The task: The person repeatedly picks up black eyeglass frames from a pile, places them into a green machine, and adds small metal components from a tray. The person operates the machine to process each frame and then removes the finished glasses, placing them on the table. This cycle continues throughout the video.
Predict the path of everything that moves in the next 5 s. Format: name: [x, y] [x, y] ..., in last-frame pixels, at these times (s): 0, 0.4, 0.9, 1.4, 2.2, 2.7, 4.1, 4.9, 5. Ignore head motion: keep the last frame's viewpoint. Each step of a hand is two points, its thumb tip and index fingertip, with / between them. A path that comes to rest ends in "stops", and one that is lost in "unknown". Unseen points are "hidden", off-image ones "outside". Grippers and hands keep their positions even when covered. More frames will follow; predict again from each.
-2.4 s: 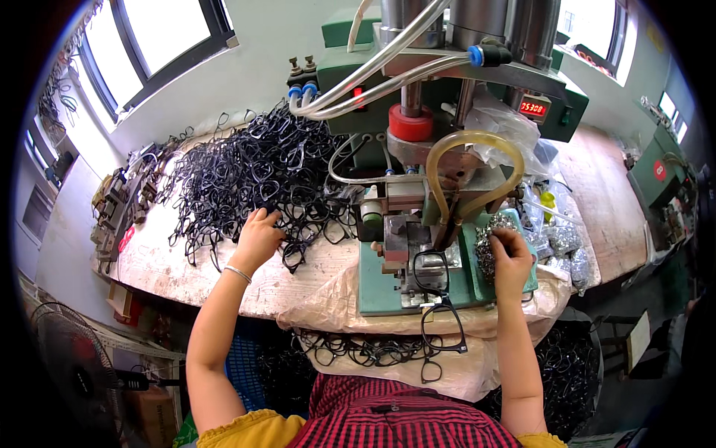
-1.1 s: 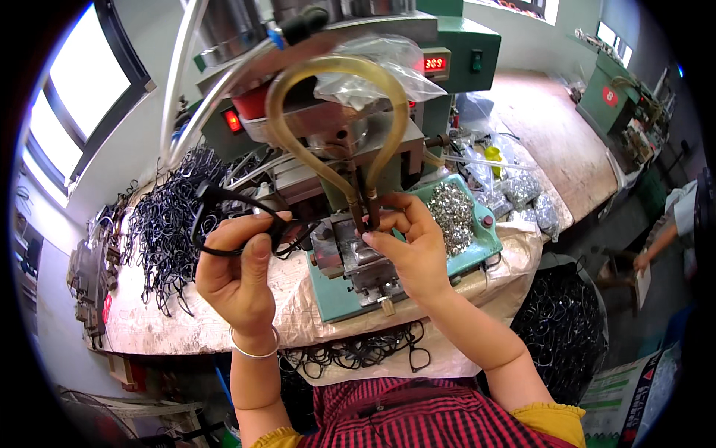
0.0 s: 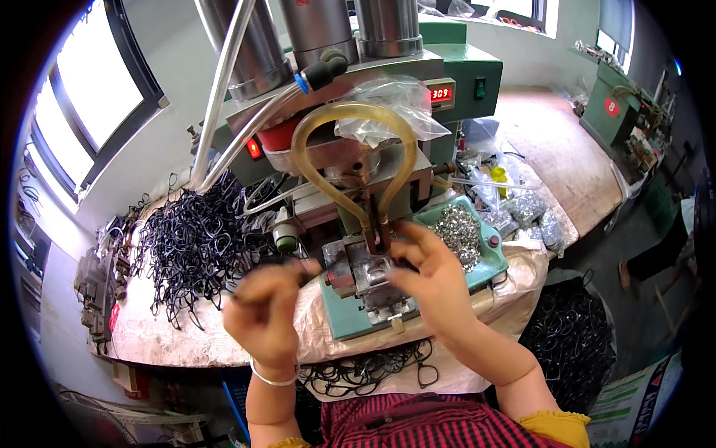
black eyeglass frame: [280, 274] [392, 310] [392, 317] [392, 317] [392, 317] hidden hidden hidden hidden
black eyeglass frame: hidden hidden hidden [278, 303] [249, 317] [381, 314] [411, 319] hidden hidden
black eyeglass frame: hidden hidden hidden hidden hidden hidden hidden [324, 335] [378, 344]
left hand: [298, 285]/[302, 284] [386, 331]/[399, 315] [244, 335]/[242, 330] [282, 310]/[279, 305] [261, 299]/[269, 291] [387, 322]/[396, 311] [245, 283]/[240, 281] [363, 380]/[321, 364] [401, 372]/[364, 366]
right hand: [383, 273]/[390, 227] [459, 251]/[457, 235] [481, 231]/[474, 225] [485, 251]/[486, 244] [389, 257]/[401, 223] [426, 255]/[425, 232] [501, 268]/[500, 261] [381, 267]/[389, 230] [390, 273]/[390, 238]

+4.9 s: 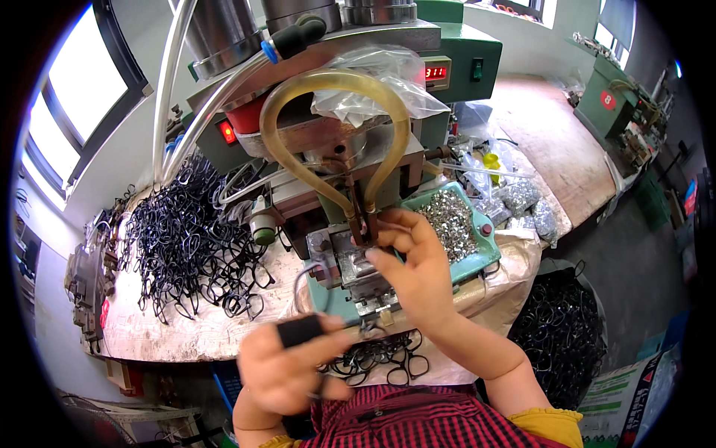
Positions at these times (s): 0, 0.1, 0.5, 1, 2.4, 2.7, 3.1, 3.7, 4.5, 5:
black eyeglass frame: [313, 325] [368, 334] [383, 305] [400, 310] hidden hidden hidden hidden hidden hidden
black eyeglass frame: hidden hidden hidden hidden [227, 324] [246, 318] [224, 289] [380, 305] stops
small metal component: hidden hidden hidden hidden [390, 225] [369, 246] hidden hidden hidden hidden
left hand: [352, 379]/[308, 362] [392, 368]/[354, 363] [417, 349]/[394, 344] [208, 358]/[208, 353] [202, 312]/[241, 306] [215, 308]/[256, 298] [220, 272]/[247, 258] [387, 288]/[397, 303] [246, 240]/[240, 233] [234, 256]/[232, 256]
right hand: [372, 257]/[380, 218] [381, 263]/[381, 226] [445, 228]/[448, 222] [475, 226]/[473, 223] [394, 232]/[392, 224] [374, 249]/[378, 234] [368, 261]/[379, 219] [441, 236]/[443, 231] [432, 217]/[437, 215] [444, 217]/[442, 211]

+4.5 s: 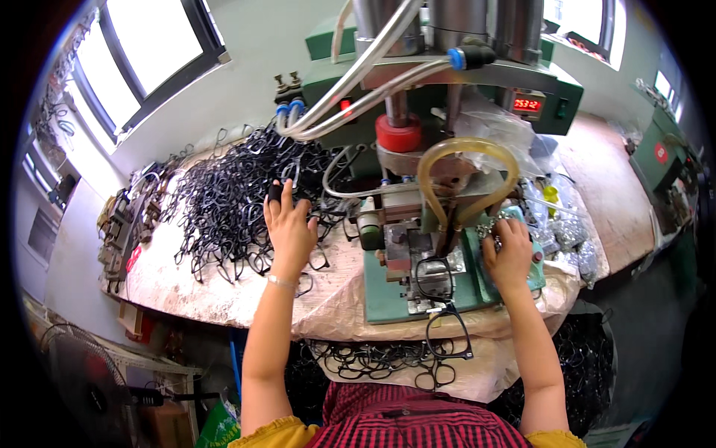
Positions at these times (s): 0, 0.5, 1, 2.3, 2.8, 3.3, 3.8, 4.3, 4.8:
black eyeglass frame: hidden [288, 242] [314, 259] [442, 309] [442, 309] [442, 309] hidden hidden hidden
black eyeglass frame: hidden hidden hidden hidden [304, 264] [324, 274] [464, 303] [454, 304] [445, 310]
left hand: [311, 220]/[307, 212] [296, 232]/[294, 231] [310, 262]/[317, 250] [307, 272]/[303, 264] [309, 261]/[302, 262] [321, 265]/[326, 275] [454, 365]/[428, 349] [463, 354]/[451, 336] [290, 247]/[287, 244]
right hand: [495, 236]/[499, 236] [505, 239]/[504, 233] [446, 252]/[463, 219] [501, 248]/[504, 240] [531, 281]/[535, 275] [451, 249]/[465, 225] [461, 264]/[468, 235] [482, 251]/[483, 243] [500, 241]/[500, 234]

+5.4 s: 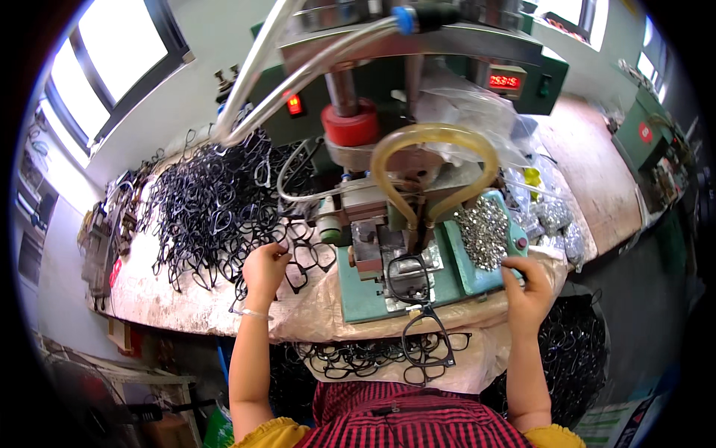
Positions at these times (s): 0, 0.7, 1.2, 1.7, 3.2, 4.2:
black eyeglass frame: [257, 280] [272, 348] [410, 303] [426, 307] hidden hidden
black eyeglass frame: hidden hidden hidden hidden [394, 317] [306, 241]
left hand: [289, 255]/[283, 253] [321, 326]/[319, 322] [414, 318]/[431, 305] [223, 309]/[217, 300] [424, 366]/[391, 351] [311, 212]/[304, 232]
right hand: [504, 272]/[506, 263] [421, 255]/[437, 215] [470, 227]/[475, 221] [513, 237]/[511, 233] [412, 257]/[431, 207] [406, 246]/[424, 204]

